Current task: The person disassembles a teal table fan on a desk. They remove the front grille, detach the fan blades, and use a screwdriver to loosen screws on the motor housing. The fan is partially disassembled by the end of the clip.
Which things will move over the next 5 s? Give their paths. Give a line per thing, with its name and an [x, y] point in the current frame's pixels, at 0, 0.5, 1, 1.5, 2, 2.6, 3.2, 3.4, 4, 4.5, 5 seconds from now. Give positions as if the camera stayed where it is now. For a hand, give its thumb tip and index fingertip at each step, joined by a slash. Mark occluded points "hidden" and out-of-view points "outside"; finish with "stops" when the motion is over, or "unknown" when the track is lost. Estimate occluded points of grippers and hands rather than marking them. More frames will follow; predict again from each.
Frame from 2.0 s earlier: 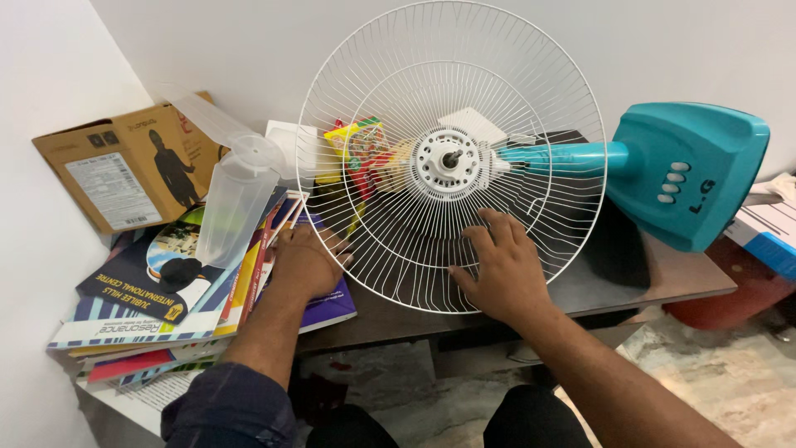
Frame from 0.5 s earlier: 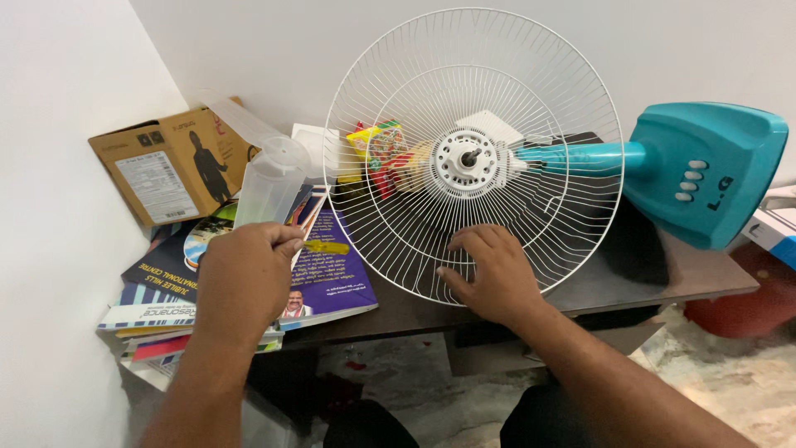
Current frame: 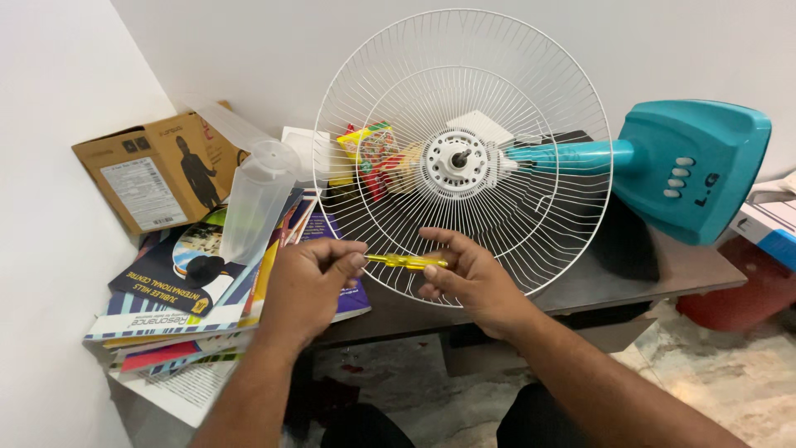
yellow screwdriver: [398, 260] [425, 273] [292, 200] [316, 208] stops
left hand: [365, 256]/[367, 249] [416, 284]/[417, 266] [337, 215]/[311, 231] [360, 235]/[340, 222] stops
right hand: [428, 268]/[421, 243] [431, 276]/[423, 271] [498, 214]/[517, 186] [461, 189]/[482, 142] [465, 184]/[470, 145] [473, 177]/[469, 135] [456, 185]/[479, 158] [446, 187]/[475, 155] [467, 184]/[459, 147] [436, 174]/[475, 164] [462, 182]/[450, 147]

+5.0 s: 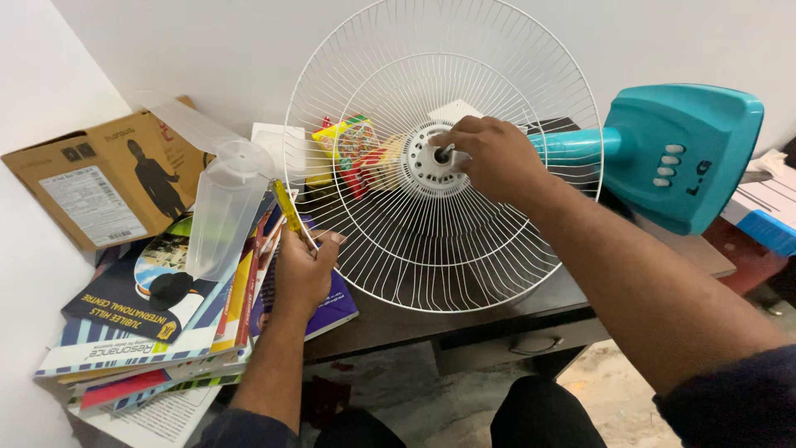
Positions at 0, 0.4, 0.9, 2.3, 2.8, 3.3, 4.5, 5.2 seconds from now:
right hand: [446, 175]/[433, 137] [438, 174]/[447, 140] [432, 167]/[459, 134] [452, 179]/[440, 143] [420, 170]/[467, 155] [434, 177]/[448, 148] [453, 167]/[436, 145] [449, 181]/[439, 146]

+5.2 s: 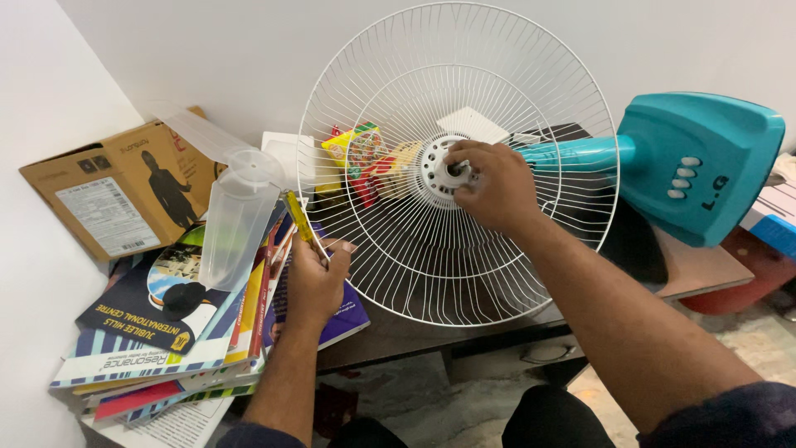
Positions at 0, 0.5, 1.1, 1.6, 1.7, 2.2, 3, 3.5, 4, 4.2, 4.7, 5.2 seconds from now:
right hand: [458, 192]/[448, 157] [436, 186]/[476, 164] [469, 172]/[466, 146] [434, 171]/[472, 159] [434, 172]/[470, 161] [460, 197]/[441, 177] [455, 197]/[444, 162] [451, 194]/[458, 157] [451, 195]/[469, 148] [441, 193]/[461, 158] [455, 194]/[474, 148] [456, 197]/[452, 160]

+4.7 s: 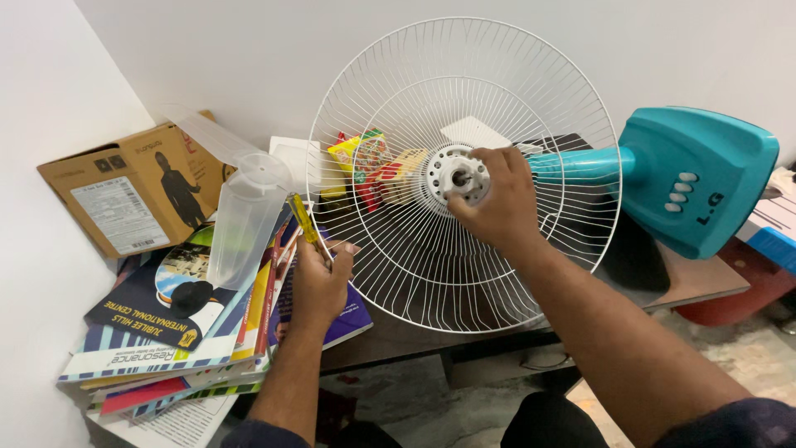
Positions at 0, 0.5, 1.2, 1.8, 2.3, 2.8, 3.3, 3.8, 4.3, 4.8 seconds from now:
right hand: [456, 199]/[476, 155] [458, 202]/[454, 166] [461, 199]/[449, 167] [463, 200]/[455, 169] [435, 200]/[473, 172] [465, 191]/[455, 170] [435, 185]/[472, 173] [453, 208]/[442, 172] [440, 201]/[454, 158] [447, 209]/[445, 179]

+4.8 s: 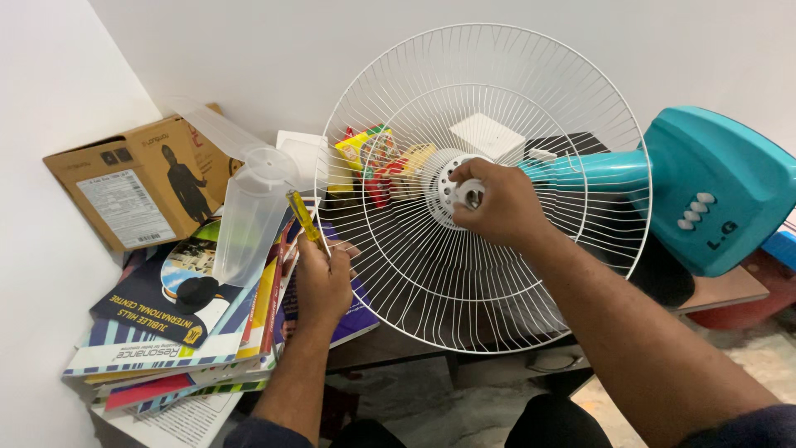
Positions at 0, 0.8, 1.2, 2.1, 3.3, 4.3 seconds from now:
yellow screwdriver: [306, 221] [305, 223] [306, 222] [300, 218] [300, 223] [280, 237]
white wire fan grille: [476, 187] [474, 188] [473, 187] [466, 185] [470, 197] [481, 208]
white plastic lock nut: [469, 195] [479, 213] [582, 219] hidden hidden hidden
teal table fan body: [634, 171] [634, 171] [634, 171] [633, 172] [625, 166] [612, 171]
left hand: [339, 247]/[328, 234] [337, 248]/[325, 233] [337, 247]/[327, 237] [332, 245]/[324, 237] [335, 249]/[324, 238] [322, 270]/[311, 243]
right hand: [457, 211]/[456, 181] [457, 222]/[456, 207] [559, 209]/[564, 195] [681, 234]/[720, 234] [681, 207]/[710, 219] [668, 225]/[700, 242]

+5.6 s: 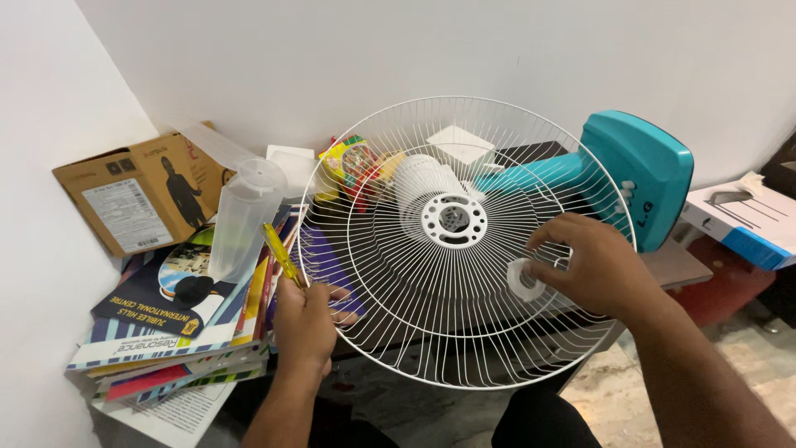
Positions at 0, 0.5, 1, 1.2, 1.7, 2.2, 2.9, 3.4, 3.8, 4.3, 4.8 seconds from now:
yellow screwdriver: [282, 255] [288, 250] [313, 231] [314, 226] [234, 247] outside outside [22, 283] [82, 318] [60, 348] [85, 358]
white wire fan grille: [455, 224] [456, 199] [488, 194] [519, 155] [435, 132] [238, 151] [195, 160] [201, 179] [217, 186] [213, 199] [215, 199]
white plastic lock nut: [526, 279] [306, 180] stops
left hand: [320, 285]/[320, 275] [330, 273]/[328, 259] [339, 241]/[351, 247] [338, 236]/[351, 240] [273, 255]/[285, 259] [27, 263]/[96, 225] [89, 216]/[57, 227] [153, 263]/[96, 271] [184, 308]/[140, 312] [166, 317]/[126, 329] [196, 323]/[136, 342]
right hand: [526, 264]/[536, 244] [644, 224]/[610, 218] [648, 257]/[613, 224] [690, 223]/[648, 201] [556, 177]/[524, 171] [386, 166]/[352, 170] [363, 153]/[328, 192] [357, 210]/[340, 242] [355, 261]/[349, 267] [366, 276]/[365, 273] [382, 283]/[381, 276]

